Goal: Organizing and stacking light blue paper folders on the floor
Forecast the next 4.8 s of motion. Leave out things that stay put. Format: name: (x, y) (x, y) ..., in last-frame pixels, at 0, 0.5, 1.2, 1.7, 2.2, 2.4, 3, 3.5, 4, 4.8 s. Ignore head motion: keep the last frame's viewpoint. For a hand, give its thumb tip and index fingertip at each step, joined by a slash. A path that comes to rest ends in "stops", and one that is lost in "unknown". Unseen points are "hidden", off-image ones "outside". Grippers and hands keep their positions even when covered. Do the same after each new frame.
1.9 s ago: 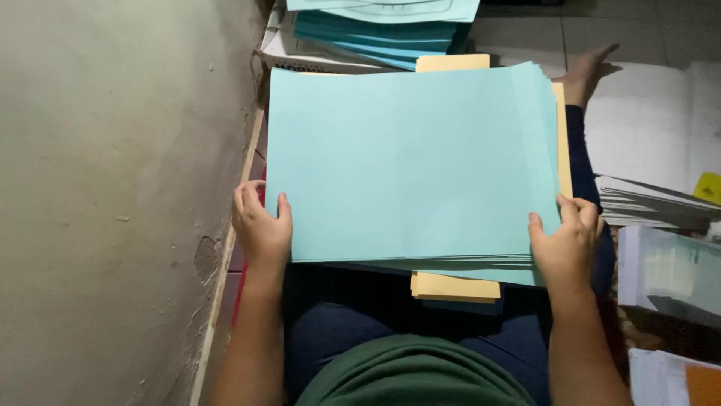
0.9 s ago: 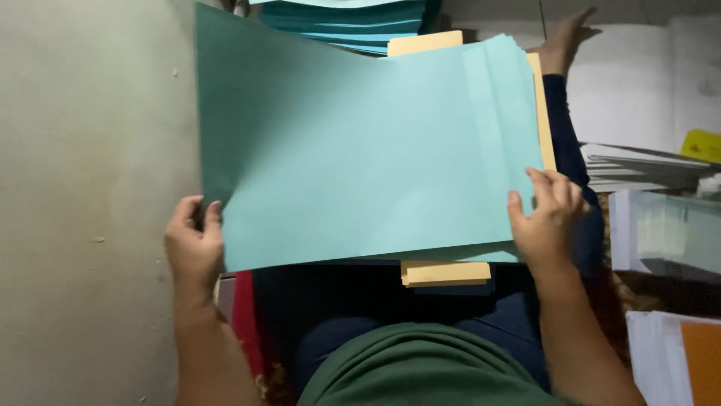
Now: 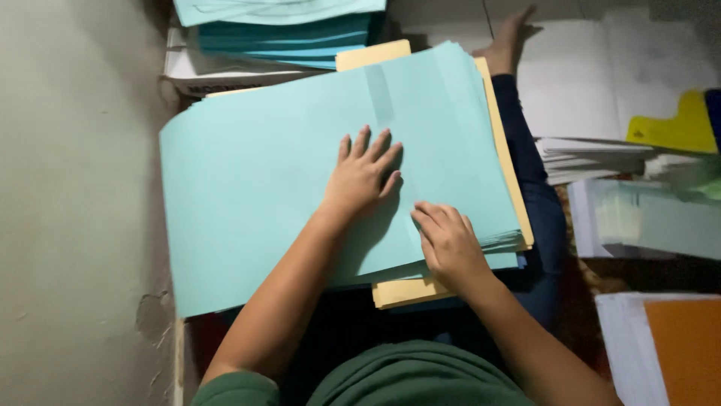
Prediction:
left hand: (400, 176)/(400, 146) (396, 169)/(387, 134) (396, 170)/(385, 134) (394, 169)/(384, 134) (394, 168)/(382, 132) (395, 170)/(382, 134) (393, 165)/(380, 129) (393, 166)/(382, 134) (389, 162)/(380, 135) (396, 194)/(379, 146)
right hand: (420, 233)/(411, 213) (432, 240)/(411, 205) (422, 211)/(404, 178) (404, 117)/(381, 87) (427, 216)/(405, 176) (433, 243)/(413, 203) (394, 105)/(377, 75) (411, 218)/(407, 180) (381, 106)/(377, 75) (424, 244)/(425, 214)

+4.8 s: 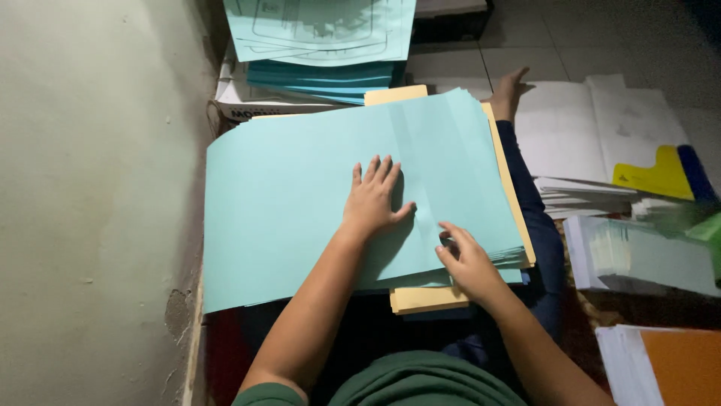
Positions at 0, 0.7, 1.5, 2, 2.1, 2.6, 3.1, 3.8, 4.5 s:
light blue paper folder: (320, 201) (432, 160) (378, 176) (399, 173) (398, 180) (343, 196) (374, 189) (370, 190) (370, 195)
left hand: (412, 207)/(399, 165) (395, 219)/(402, 205) (327, 210)/(332, 206) (372, 164)/(379, 159) (373, 161)/(378, 165) (282, 207)/(288, 211) (323, 216)/(321, 216) (409, 179)/(405, 154) (404, 178)/(396, 150)
right hand: (436, 252)/(437, 226) (559, 200)/(573, 194) (454, 218)/(451, 194) (480, 213)/(459, 211) (478, 214)/(466, 204) (450, 216)/(443, 204) (432, 230)/(436, 204) (412, 237)/(415, 202) (411, 213)/(413, 179)

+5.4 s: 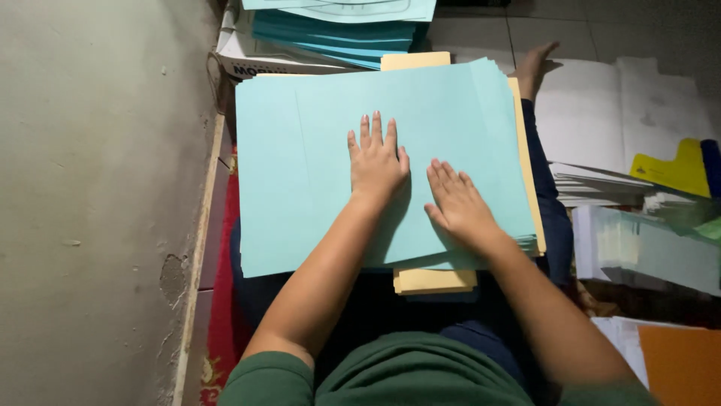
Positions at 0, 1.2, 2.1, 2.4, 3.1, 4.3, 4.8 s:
left hand: (402, 150)/(392, 122) (399, 150)/(387, 119) (382, 212)/(366, 179) (355, 211)/(326, 178) (349, 122)/(320, 98) (349, 240)/(321, 208) (365, 118)/(340, 96)
right hand: (424, 207)/(428, 170) (416, 185)/(423, 149) (410, 184)/(423, 149) (410, 183)/(424, 149) (404, 171)/(420, 137) (423, 235)/(432, 196) (377, 126)/(391, 94)

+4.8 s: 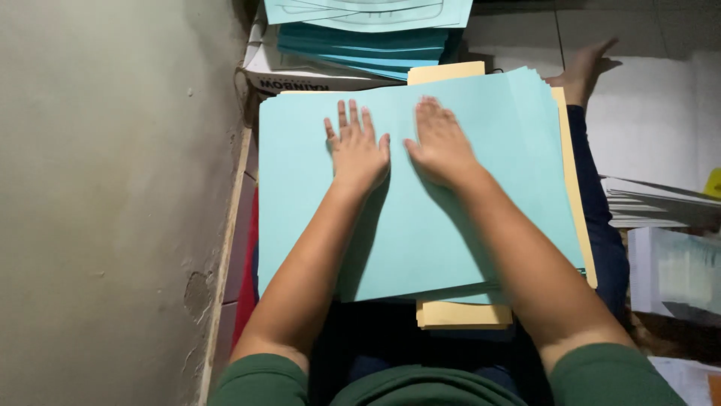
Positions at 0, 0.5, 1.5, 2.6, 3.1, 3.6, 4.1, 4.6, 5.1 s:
light blue paper folder: (406, 192) (403, 196) (405, 197) (406, 202) (409, 208) (469, 178) (363, 213) (380, 169) (377, 10)
left hand: (390, 135)/(365, 111) (355, 148)/(336, 123) (353, 158)/(331, 132) (402, 315)/(407, 241) (382, 301)/(411, 277) (424, 347)/(421, 276) (359, 251)/(358, 245) (368, 236)/(374, 247) (373, 232)/(384, 221)
right hand: (403, 143)/(419, 108) (419, 137)/(436, 105) (430, 174)/(447, 138) (474, 275)/(473, 250) (502, 252)/(485, 235) (520, 276)/(511, 228) (507, 250)/(501, 223) (484, 248)/(491, 218) (471, 52)/(470, 20)

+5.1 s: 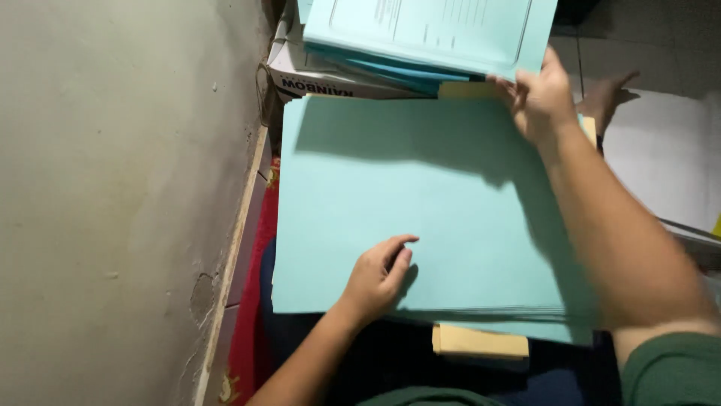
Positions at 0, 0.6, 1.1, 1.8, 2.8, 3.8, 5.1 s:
light blue paper folder: (426, 205) (426, 205) (426, 205) (432, 207) (396, 211) (372, 203) (371, 205)
left hand: (408, 253)/(417, 241) (425, 266)/(430, 250) (415, 274)/(422, 254) (303, 238)/(273, 220) (226, 255)/(217, 252) (486, 218)/(482, 180) (481, 214)/(477, 177)
right hand: (516, 75)/(519, 43) (471, 213)/(453, 201) (565, 280)/(583, 260) (579, 280)/(598, 258) (552, 297)/(559, 260) (505, 280)/(488, 236) (484, 242)/(493, 206)

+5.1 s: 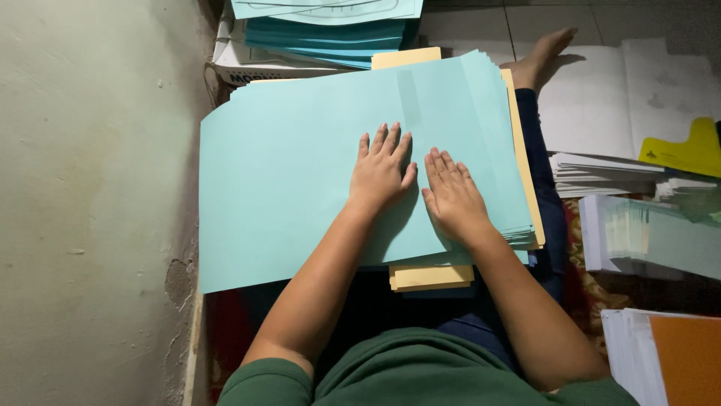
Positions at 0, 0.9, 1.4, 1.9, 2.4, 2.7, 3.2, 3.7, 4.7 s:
left hand: (415, 166)/(409, 134) (415, 166)/(409, 135) (415, 165)/(409, 134) (421, 158)/(425, 130) (418, 109)/(418, 84) (416, 109)/(415, 82) (414, 156)/(407, 125) (411, 154)/(406, 122) (421, 103)/(418, 74)
right hand: (423, 190)/(427, 158) (424, 186)/(426, 154) (422, 183)/(423, 152) (424, 198)/(426, 164) (426, 201)/(427, 168) (427, 201)/(426, 167) (419, 173)/(417, 141) (409, 116)/(404, 87) (434, 240)/(430, 203)

